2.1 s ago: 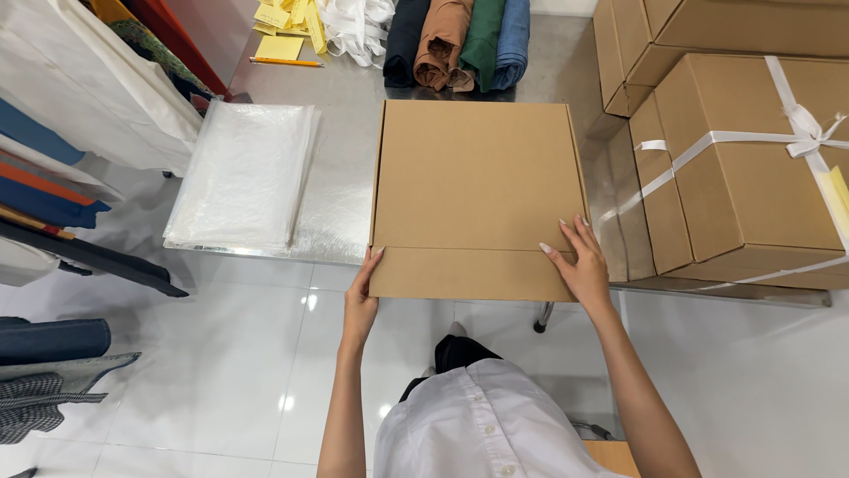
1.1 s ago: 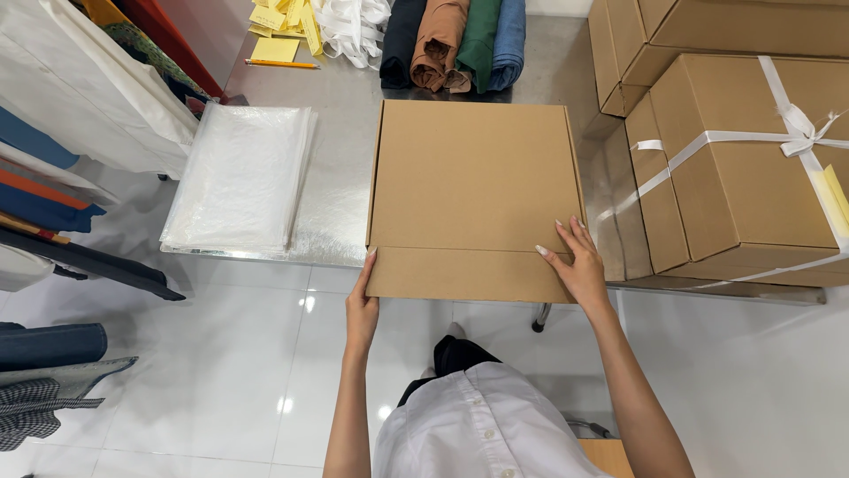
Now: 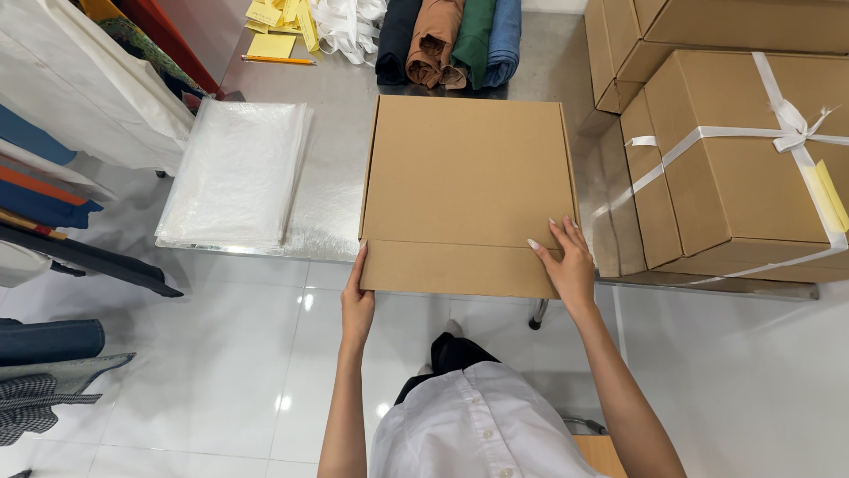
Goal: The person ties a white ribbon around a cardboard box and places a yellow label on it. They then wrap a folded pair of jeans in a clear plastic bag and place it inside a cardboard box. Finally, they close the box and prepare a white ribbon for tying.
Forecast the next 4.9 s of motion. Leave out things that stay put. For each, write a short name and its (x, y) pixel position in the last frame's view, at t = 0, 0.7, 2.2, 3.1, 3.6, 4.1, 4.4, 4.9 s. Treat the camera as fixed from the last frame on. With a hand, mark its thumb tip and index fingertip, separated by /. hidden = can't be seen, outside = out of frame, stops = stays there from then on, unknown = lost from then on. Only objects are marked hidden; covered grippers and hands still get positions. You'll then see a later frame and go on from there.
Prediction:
long white ribbon: hidden hidden hidden hidden hidden outside (355, 2) (377, 63)
left hand: (368, 288)/(364, 246) (369, 288)/(368, 243) (271, 187)/(279, 180) (233, 62)/(246, 63) (293, 42)/(302, 42) (339, 35)/(354, 51) (343, 22)/(355, 45) (358, 59)/(355, 64)
right hand: (533, 245)/(550, 224) (515, 265)/(546, 227) (358, 152)/(352, 145) (321, 68)/(323, 62) (337, 31)/(345, 29) (358, 7)/(356, 8) (376, 4)/(375, 0) (386, 20)/(378, 20)

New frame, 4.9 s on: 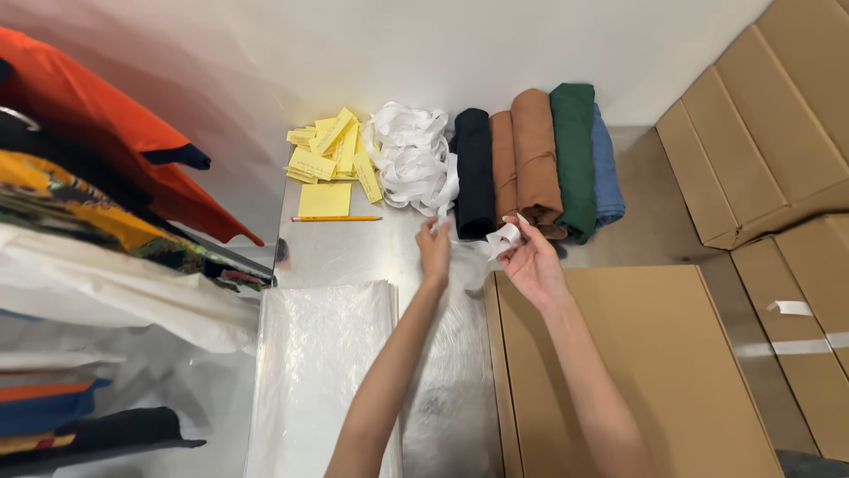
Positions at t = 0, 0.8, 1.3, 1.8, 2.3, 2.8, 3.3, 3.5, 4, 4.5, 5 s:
long white ribbon: (488, 243) (503, 283) (553, 287) (562, 358) (586, 410) outside outside outside outside outside outside
left hand: (449, 223)/(437, 219) (495, 313)/(501, 331) (430, 303)/(433, 301) (516, 289)/(527, 305) (586, 459)/outside outside outside outside outside outside outside
right hand: (522, 220)/(508, 217) (500, 229)/(485, 236) (645, 224)/(636, 218) (597, 333)/(571, 331) (586, 325)/(573, 318) outside outside outside outside outside outside

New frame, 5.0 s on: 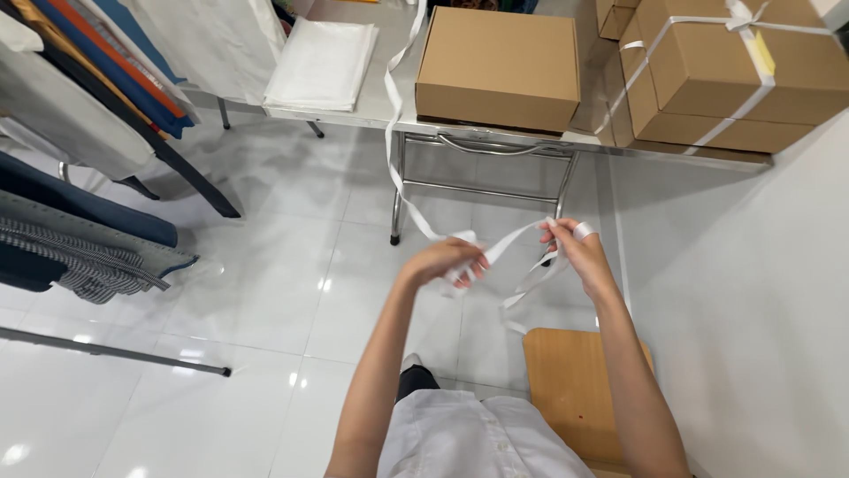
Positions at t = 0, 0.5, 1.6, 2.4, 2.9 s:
long white ribbon: (488, 255) (498, 246) (518, 259) (520, 257) (485, 266)
left hand: (482, 254)/(487, 267) (502, 280)/(500, 296) (498, 205)/(503, 208) (494, 196)/(487, 207) (512, 194)/(505, 210)
right hand: (549, 222)/(543, 226) (521, 204)/(508, 201) (520, 222)/(520, 234) (545, 204)/(545, 217) (520, 180)/(501, 198)

